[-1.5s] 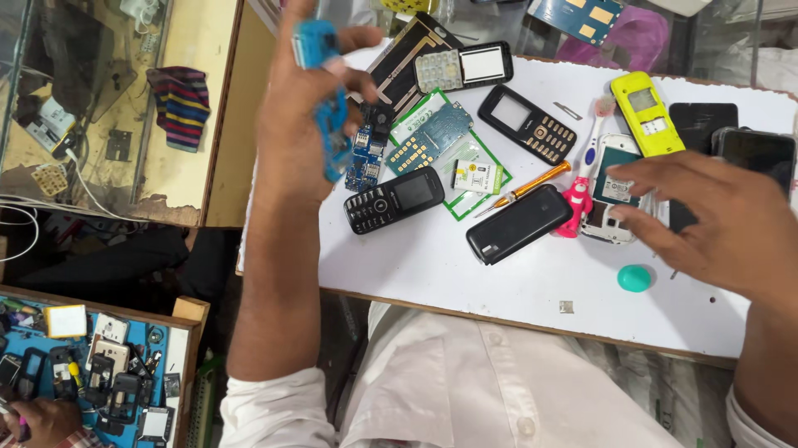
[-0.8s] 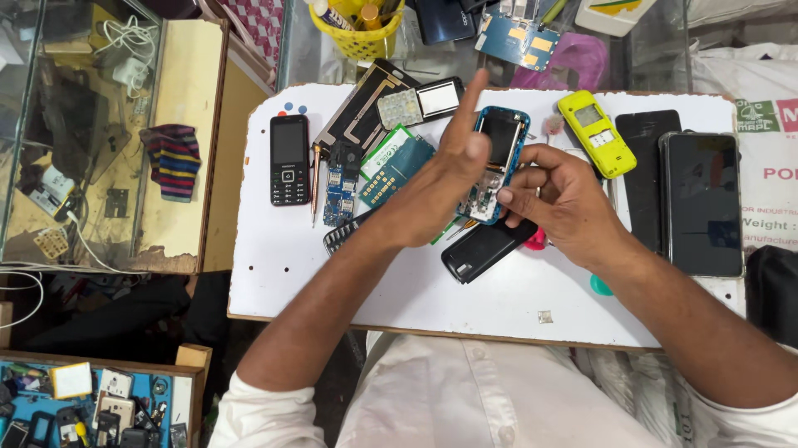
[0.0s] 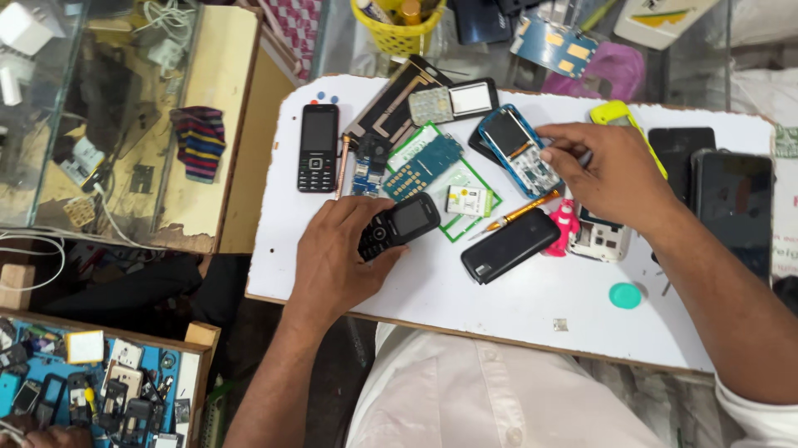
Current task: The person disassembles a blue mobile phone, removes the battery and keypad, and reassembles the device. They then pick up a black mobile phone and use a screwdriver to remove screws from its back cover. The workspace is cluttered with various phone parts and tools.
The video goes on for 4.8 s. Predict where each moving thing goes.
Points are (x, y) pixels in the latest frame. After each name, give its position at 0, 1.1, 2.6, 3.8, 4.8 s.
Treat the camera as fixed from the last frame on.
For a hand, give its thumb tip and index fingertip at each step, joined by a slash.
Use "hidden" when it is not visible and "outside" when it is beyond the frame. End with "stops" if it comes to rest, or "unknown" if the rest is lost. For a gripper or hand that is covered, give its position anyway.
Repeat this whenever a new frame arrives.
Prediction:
blue phone body: (520, 152) (488, 141) stops
black keypad phone without back cover: (397, 225) (524, 147) (524, 155) (414, 261) (403, 288)
black phone back cover: (510, 245) (510, 245) (510, 245) (517, 246) (557, 202)
orange screwdriver: (517, 213) (517, 213) (517, 213) (517, 213) (544, 205)
left hand: (398, 254)/(386, 206) (490, 161)/(519, 144) (488, 174)/(514, 138) (446, 288)/(449, 216) (424, 300)/(436, 242)
right hand: (546, 156)/(537, 130) (519, 228)/(538, 154) (520, 226)/(537, 161) (521, 215)/(513, 207) (562, 226)/(552, 177)

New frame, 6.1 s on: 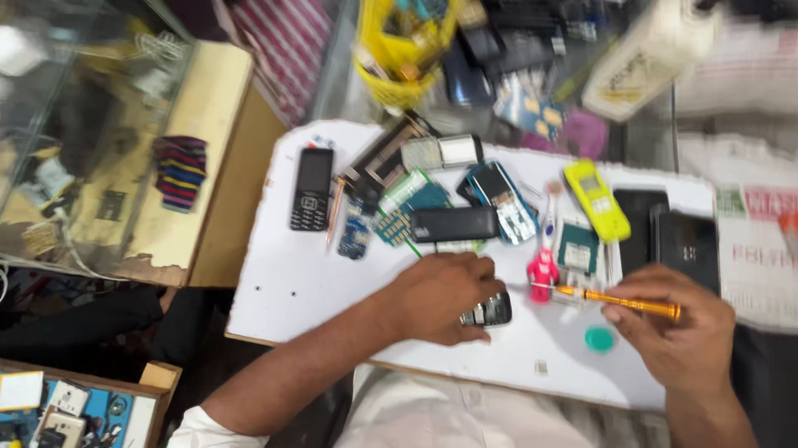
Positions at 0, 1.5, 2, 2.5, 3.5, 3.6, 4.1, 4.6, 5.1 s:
black keypad phone without back cover: (480, 310) (494, 298) (492, 301) (493, 299) (494, 299) (494, 299) (494, 300) (494, 297) (484, 295)
orange screwdriver: (611, 299) (557, 282) (554, 288) (545, 287) (553, 285) (553, 284) (558, 282) (570, 302) (614, 296)
left hand: (483, 340)/(496, 292) (491, 323)/(512, 288) (490, 324)/(511, 288) (492, 325)/(510, 286) (491, 324)/(510, 287) (493, 324)/(510, 287) (492, 325)/(510, 287) (492, 323)/(509, 284) (455, 331)/(488, 269)
right hand: (606, 303)/(615, 288) (524, 310)/(566, 288) (531, 303)/(555, 300) (527, 305)/(547, 290) (529, 300)/(570, 280) (535, 299)/(566, 277) (539, 302)/(578, 274) (547, 319)/(600, 291) (589, 308)/(647, 289)

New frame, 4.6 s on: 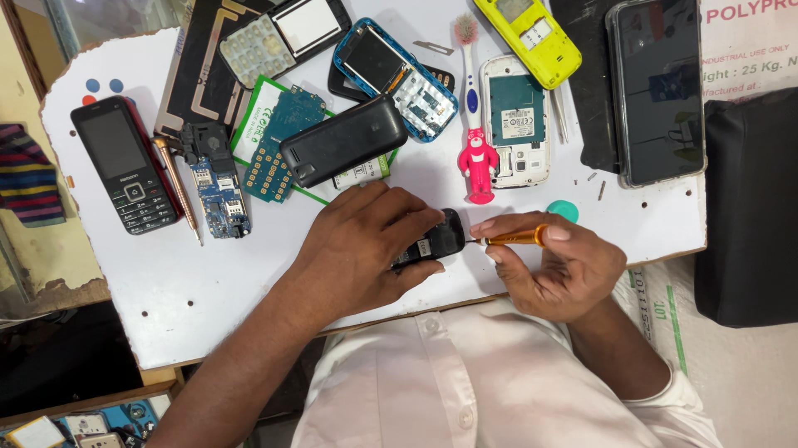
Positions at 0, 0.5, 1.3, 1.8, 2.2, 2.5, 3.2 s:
black keypad phone without back cover: (423, 243) (408, 251) (390, 279) (317, 268) (422, 180) (420, 161) (389, 137)
orange screwdriver: (511, 236) (568, 209) (440, 203) (428, 199) stops
left hand: (431, 273)/(435, 222) (389, 303)/(401, 218) (374, 316)/(352, 269) (326, 311)/(267, 275) (418, 263)/(418, 238) (420, 261)/(445, 235) (421, 150)/(319, 24)
right hand: (493, 250)/(547, 214) (540, 224)/(610, 191) (477, 239)/(466, 214) (443, 238)/(446, 193) (440, 238)/(440, 188) (465, 226)/(458, 182) (469, 194)/(438, 127)

